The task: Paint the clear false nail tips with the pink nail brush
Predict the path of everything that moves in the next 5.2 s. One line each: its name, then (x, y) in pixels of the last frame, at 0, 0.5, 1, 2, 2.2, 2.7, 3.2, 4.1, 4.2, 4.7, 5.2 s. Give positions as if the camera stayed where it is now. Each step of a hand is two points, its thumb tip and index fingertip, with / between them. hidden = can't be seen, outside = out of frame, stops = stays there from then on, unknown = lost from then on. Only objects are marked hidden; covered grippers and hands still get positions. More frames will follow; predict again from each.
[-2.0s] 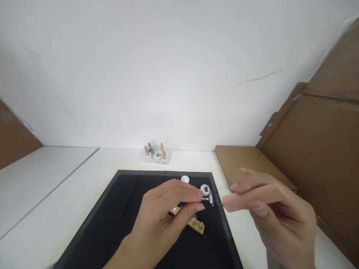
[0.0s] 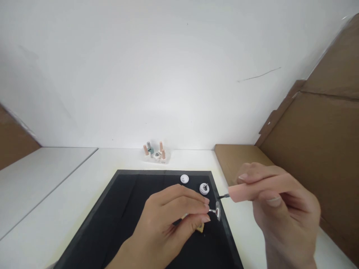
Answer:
pink nail brush: (258, 189) (255, 187) (267, 200) (266, 201) (267, 200) (264, 202) (269, 202) (248, 188) (248, 188) (250, 185) (247, 191)
clear false nail tip on metal holder: (217, 211) (217, 214) (198, 204) (194, 196) (195, 195) (193, 192) (190, 191) (200, 205) (201, 206) (199, 212) (203, 211)
left hand: (214, 211)/(226, 220) (215, 213)/(227, 222) (211, 199)/(212, 204) (204, 193)/(209, 203) (206, 188)/(210, 201) (204, 186)/(206, 198) (202, 186)/(206, 197) (218, 197)/(212, 200) (218, 199)/(213, 204) (213, 203)/(208, 207) (219, 202)/(213, 205)
right hand: (275, 193)/(257, 196) (276, 189)/(257, 198) (295, 209)/(271, 205) (291, 218)/(262, 199) (293, 220)/(260, 198) (286, 226)/(259, 204) (295, 219)/(268, 204) (270, 179)/(257, 190) (268, 178)/(254, 189) (273, 175)/(257, 192) (270, 181)/(253, 192)

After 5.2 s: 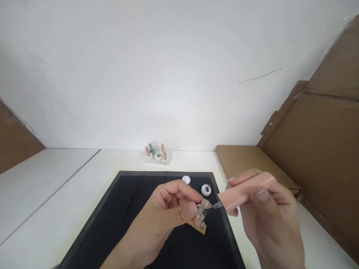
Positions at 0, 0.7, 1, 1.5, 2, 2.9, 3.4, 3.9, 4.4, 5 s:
pink nail brush: (243, 193) (245, 195) (248, 189) (247, 196) (255, 188) (250, 194) (255, 193) (250, 195) (254, 194) (254, 195)
clear false nail tip on metal holder: (203, 211) (205, 207) (204, 214) (210, 209) (211, 216) (216, 215) (205, 211) (213, 218) (212, 225) (215, 223)
left hand: (217, 203)/(212, 205) (220, 200)/(215, 203) (216, 207)/(211, 207) (221, 204)/(218, 204) (221, 209)/(220, 210) (221, 205)/(224, 208) (217, 204)/(212, 204) (229, 209)/(223, 208) (228, 217)/(222, 214) (231, 215)/(225, 212)
right hand: (264, 184)/(249, 194) (262, 190)/(250, 194) (270, 183)/(254, 189) (262, 191)/(248, 195) (274, 182)/(260, 191) (262, 189)/(250, 197) (273, 185)/(259, 192) (267, 189)/(252, 196) (273, 189)/(259, 195) (272, 189)/(255, 194)

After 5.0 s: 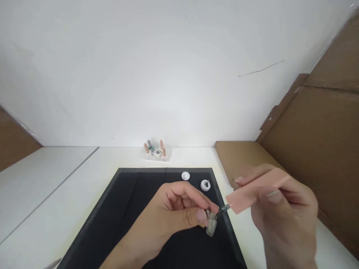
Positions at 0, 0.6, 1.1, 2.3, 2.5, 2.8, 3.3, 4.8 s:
pink nail brush: (254, 191) (256, 190) (248, 198) (252, 202) (255, 203) (255, 202) (252, 209) (252, 209)
clear false nail tip on metal holder: (211, 223) (194, 209) (178, 195) (182, 187) (181, 187) (180, 186) (189, 180) (191, 185)
left hand: (228, 213)/(223, 211) (211, 201)/(209, 205) (198, 193)/(199, 202) (199, 186)/(197, 201) (197, 184)/(194, 198) (195, 184)/(194, 197) (203, 177)/(201, 187) (201, 189)/(200, 194)
right hand: (275, 184)/(256, 190) (278, 189)/(264, 198) (280, 212)/(255, 183) (263, 209)/(247, 188) (271, 214)/(250, 190) (268, 212)/(248, 190) (270, 229)/(246, 195) (278, 229)/(244, 194)

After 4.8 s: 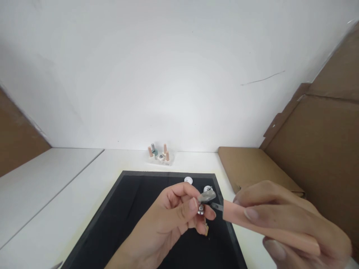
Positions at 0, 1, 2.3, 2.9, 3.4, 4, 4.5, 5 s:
pink nail brush: (263, 225) (246, 207) (235, 202) hidden hidden (203, 231) (210, 217) (215, 198)
clear false nail tip on metal holder: (206, 199) (206, 212) (198, 228) hidden hidden outside (152, 250) (168, 225)
left hand: (216, 203)/(215, 208) (223, 210)/(218, 221) (227, 240)/(219, 234) unknown
right hand: (284, 243)/(256, 213) (275, 207)/(257, 205) (262, 187)/(243, 206) unknown

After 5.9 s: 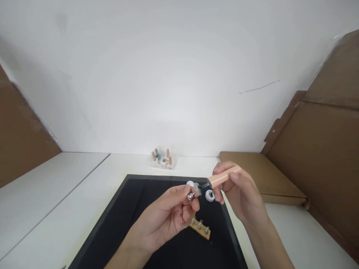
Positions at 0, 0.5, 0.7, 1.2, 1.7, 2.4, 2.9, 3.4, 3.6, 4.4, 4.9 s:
pink nail brush: (222, 178) (222, 177) (223, 178) (223, 178) (223, 178) (241, 167) (236, 177) (231, 176) (228, 177) (233, 180) (228, 177)
clear false nail tip on metal holder: (195, 191) (195, 186) (193, 189) (195, 188) (196, 192) (200, 186) (202, 187) (198, 189) (197, 190) (200, 194) (195, 191)
left hand: (209, 190)/(207, 198) (208, 186)/(206, 194) (205, 187)/(204, 193) (207, 185)/(207, 190) (211, 194)/(207, 193) (203, 186)/(211, 188) (201, 194)/(216, 188) (207, 185)/(206, 183) (213, 186)/(208, 185) (215, 191)/(209, 188) (213, 192)/(208, 184)
right hand: (242, 170)/(229, 175) (241, 173)/(230, 176) (243, 172)/(229, 174) (243, 171)/(229, 174) (244, 172)/(231, 175) (221, 189)/(230, 184) (218, 189)/(222, 191) (216, 197)/(229, 198) (213, 197)/(228, 197) (212, 203)/(228, 200) (209, 198)/(225, 196)

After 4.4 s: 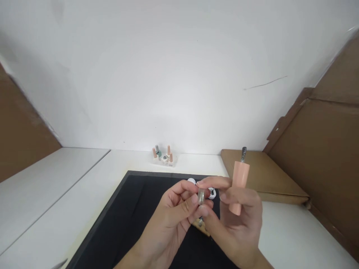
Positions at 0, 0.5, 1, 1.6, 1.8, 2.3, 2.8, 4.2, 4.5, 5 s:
pink nail brush: (240, 182) (233, 178) (252, 183) (254, 219) (252, 219) (251, 221) (246, 219) (229, 192) (231, 194) (232, 196)
clear false nail tip on metal holder: (201, 197) (196, 194) (194, 190) (204, 194) (205, 195) (203, 195) (196, 193) (200, 204) (202, 202) (201, 199)
left hand: (218, 194)/(211, 190) (217, 195)/(211, 186) (210, 193)/(205, 188) (217, 192)/(217, 196) (219, 195)/(220, 194) (216, 194)/(216, 199) (208, 192)/(209, 195) (214, 198)/(210, 200) (217, 195)/(211, 198) (214, 194)/(207, 195)
right hand: (215, 206)/(235, 206) (211, 201)/(230, 201) (261, 188)/(252, 175) (274, 234)/(245, 202) (269, 239)/(242, 206) (267, 234)/(240, 203) (269, 240)/(238, 205) (217, 213)/(222, 195) (222, 210)/(224, 200) (218, 207)/(222, 201)

